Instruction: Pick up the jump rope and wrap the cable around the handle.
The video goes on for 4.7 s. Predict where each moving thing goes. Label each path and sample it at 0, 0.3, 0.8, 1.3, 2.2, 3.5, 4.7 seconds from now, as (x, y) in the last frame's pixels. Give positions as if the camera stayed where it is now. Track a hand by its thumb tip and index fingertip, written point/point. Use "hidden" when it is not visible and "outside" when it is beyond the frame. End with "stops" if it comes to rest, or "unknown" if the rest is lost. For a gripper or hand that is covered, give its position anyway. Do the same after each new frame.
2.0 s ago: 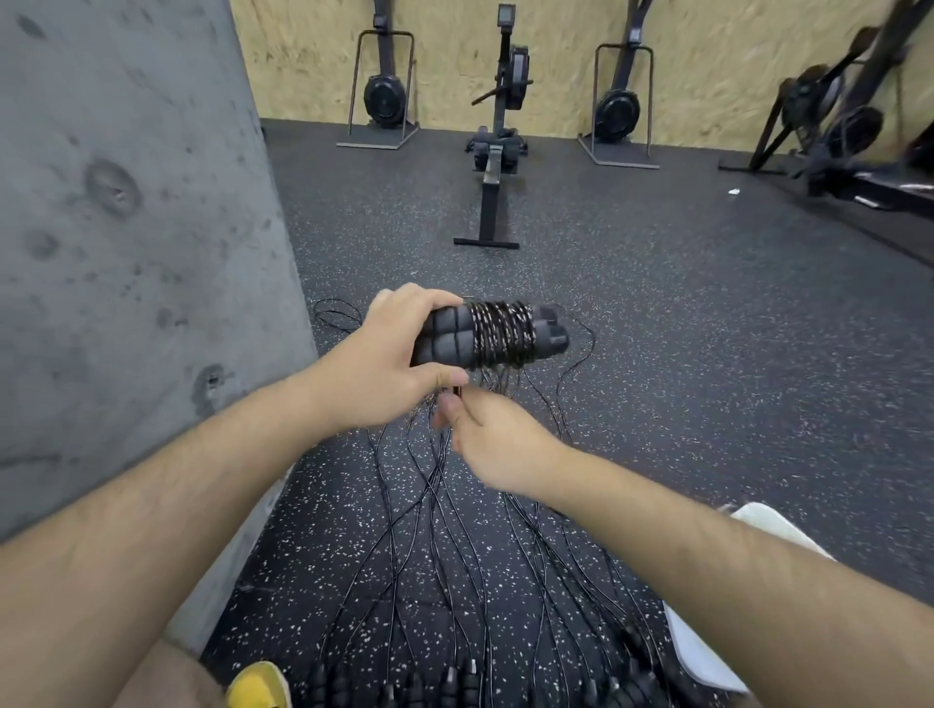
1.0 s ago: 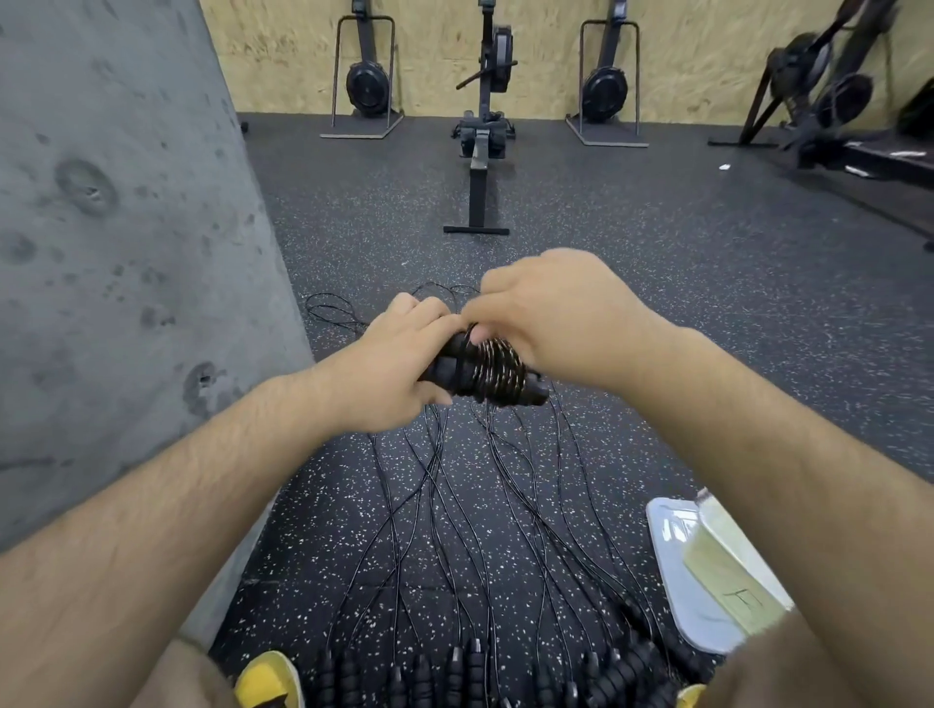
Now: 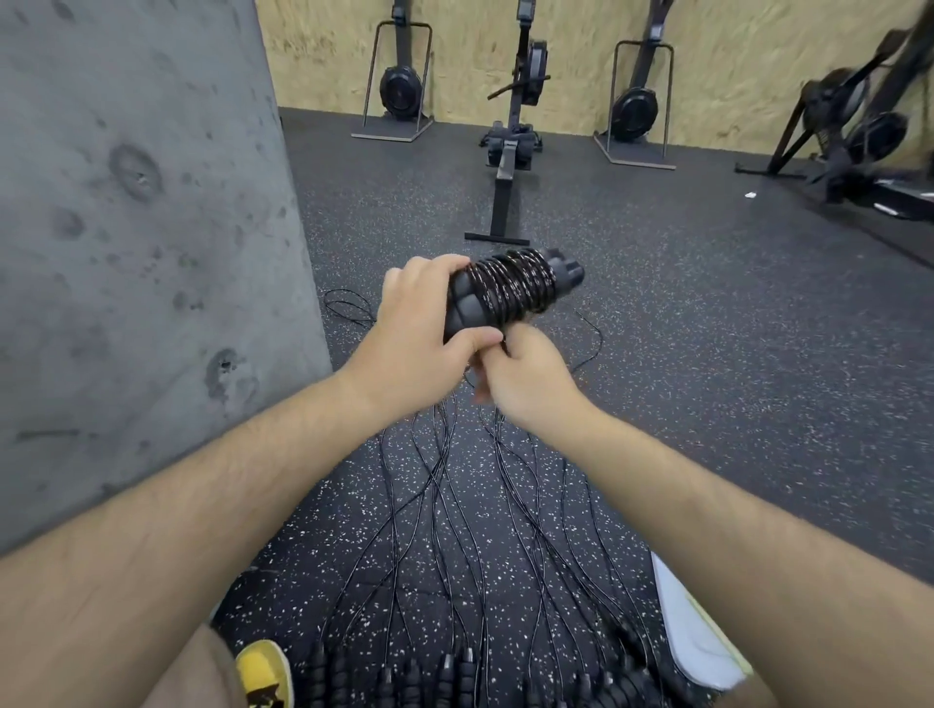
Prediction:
black jump rope with foam handles: (499, 292) (482, 258) (465, 255) (467, 257) (451, 248) (476, 252) (469, 270)
left hand: (494, 333)/(465, 269) (485, 299)/(457, 261) (471, 286)/(492, 246) (463, 274)/(494, 223) (441, 255)/(468, 209) (467, 292)/(490, 214) (472, 300)/(493, 243)
right hand: (489, 340)/(479, 357) (479, 320)/(480, 334) (476, 304)/(477, 267) (502, 303)/(472, 271) (482, 316)/(487, 240) (515, 298)/(535, 308) (496, 310)/(489, 300)

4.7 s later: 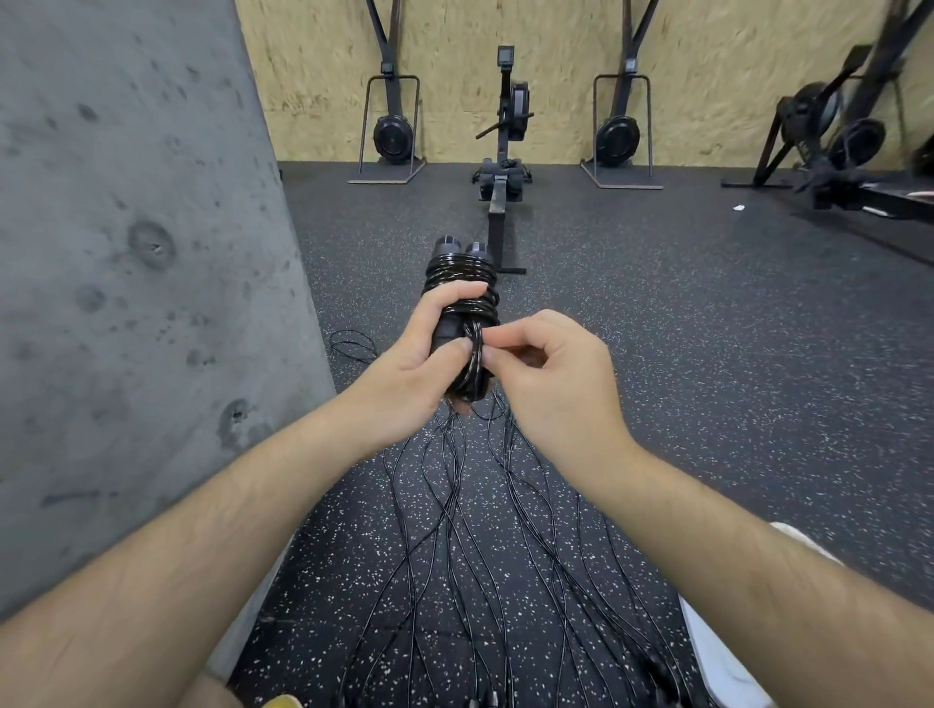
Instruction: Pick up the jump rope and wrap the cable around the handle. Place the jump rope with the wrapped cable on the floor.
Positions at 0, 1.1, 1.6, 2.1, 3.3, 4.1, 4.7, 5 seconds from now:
black jump rope with foam handles: (461, 315) (486, 312) (485, 306) (470, 292) (516, 317) (623, 371) (663, 533) (663, 567)
left hand: (466, 343)/(482, 289) (489, 390)/(526, 326) (484, 392)/(521, 318) (480, 376)/(511, 311) (519, 372)/(501, 280) (642, 400)/(628, 334) (673, 560)/(661, 509) (665, 598)/(650, 571)
right hand: (490, 351)/(482, 343) (512, 359)/(501, 356) (505, 358)/(503, 351) (491, 351)/(497, 322) (515, 345)/(529, 291) (627, 370)/(626, 371) (668, 548)/(685, 521) (672, 581)/(684, 571)

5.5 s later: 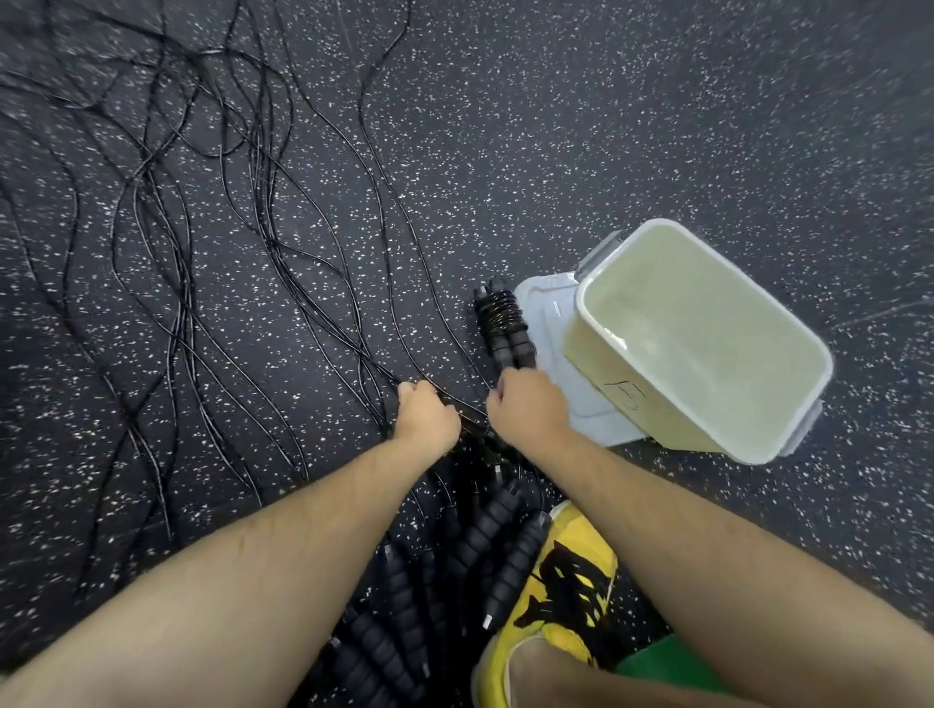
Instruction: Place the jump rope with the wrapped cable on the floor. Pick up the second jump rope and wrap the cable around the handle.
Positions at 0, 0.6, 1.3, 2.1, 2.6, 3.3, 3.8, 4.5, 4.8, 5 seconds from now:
black jump rope with foam handles: (489, 445) (491, 438) (444, 450) hidden hidden hidden hidden hidden hidden hidden
left hand: (446, 406)/(433, 400) (461, 377)/(474, 372) (479, 340)/(493, 336) unknown
right hand: (494, 385)/(506, 389) (485, 385)/(479, 403) (444, 243)/(441, 277) unknown

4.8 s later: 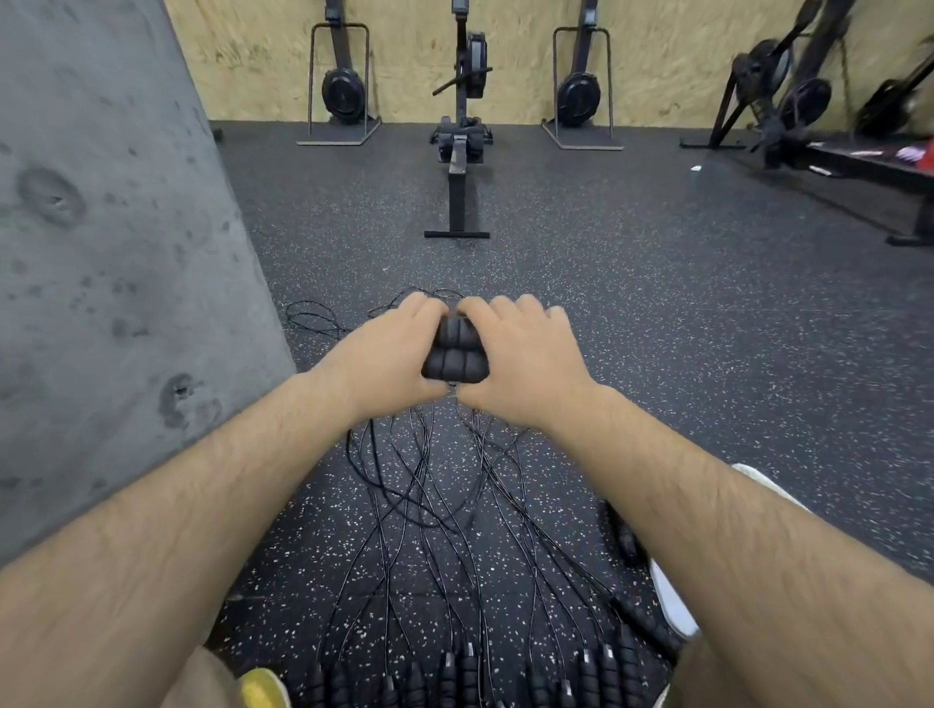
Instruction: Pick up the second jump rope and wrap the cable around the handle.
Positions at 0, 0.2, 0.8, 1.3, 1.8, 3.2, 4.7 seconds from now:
black jump rope with foam handles: (455, 349) (452, 343) (455, 335) (441, 327) (413, 293) (436, 312) (448, 335)
left hand: (443, 382)/(440, 336) (428, 374)/(431, 328) (447, 364)/(419, 322) (463, 375)/(439, 276) (430, 333)/(401, 255) (450, 344)/(409, 264) (455, 371)/(459, 294)
right hand: (463, 381)/(469, 319) (464, 371)/(466, 317) (474, 356)/(481, 318) (441, 360)/(466, 306) (343, 415)/(373, 343) (475, 263)/(474, 283) (506, 319)/(523, 335)

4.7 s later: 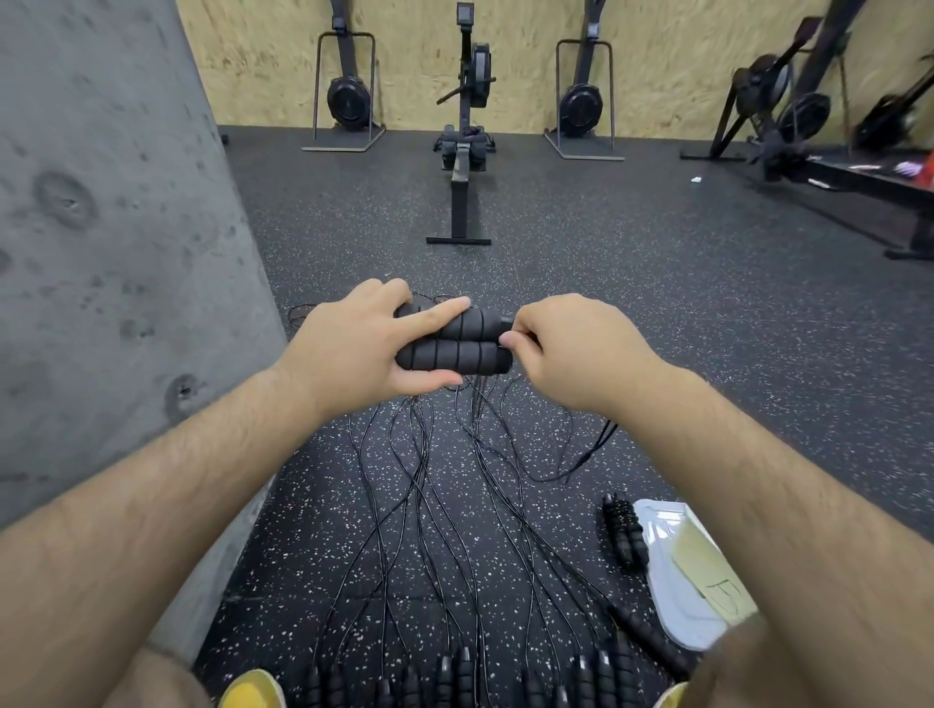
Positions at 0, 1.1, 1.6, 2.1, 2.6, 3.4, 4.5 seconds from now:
black jump rope with foam handles: (450, 340) (447, 339) (460, 378) (455, 302) (426, 296) (440, 326) (436, 311)
left hand: (455, 375)/(460, 300) (452, 372)/(446, 303) (462, 409)/(473, 339) (464, 336)/(456, 253) (437, 326)/(418, 253) (451, 362)/(403, 320) (446, 347)/(401, 288)
right hand: (505, 325)/(522, 341) (485, 331)/(495, 340) (508, 318)/(509, 322) (469, 336)/(471, 369) (459, 342)/(458, 378) (478, 375)/(517, 388) (441, 366)/(430, 404)

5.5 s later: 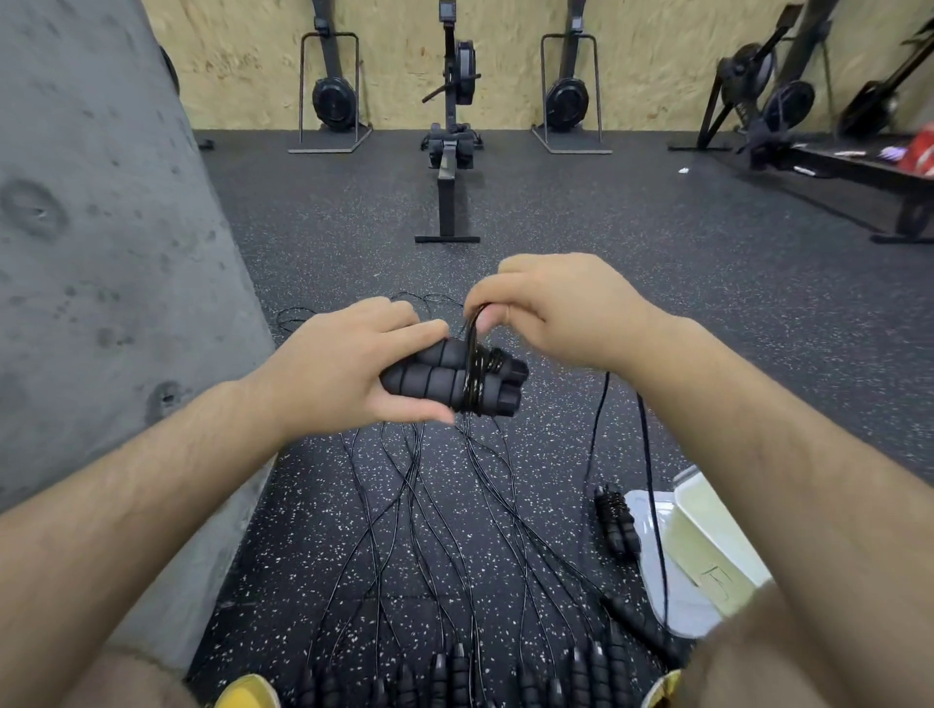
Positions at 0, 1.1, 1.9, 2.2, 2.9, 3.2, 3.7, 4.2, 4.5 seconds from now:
black jump rope with foam handles: (452, 377) (438, 325) (429, 346) (465, 388) (444, 315) (437, 317) (395, 339) (464, 397) (448, 329)
left hand: (453, 412)/(441, 333) (439, 358)/(405, 310) (432, 388)/(413, 328) (463, 422)/(459, 354) (447, 353)/(425, 297) (425, 365)/(413, 286) (377, 375)/(378, 308) (444, 429)/(468, 354) (437, 369)/(438, 305)
right hand: (472, 305)/(464, 313) (442, 365)/(421, 395) (469, 351)/(489, 360) (489, 305)/(473, 303) (442, 361)/(424, 378) (436, 357)/(426, 384) (438, 337)/(458, 354) (491, 298)/(488, 306) (470, 359)/(465, 362)

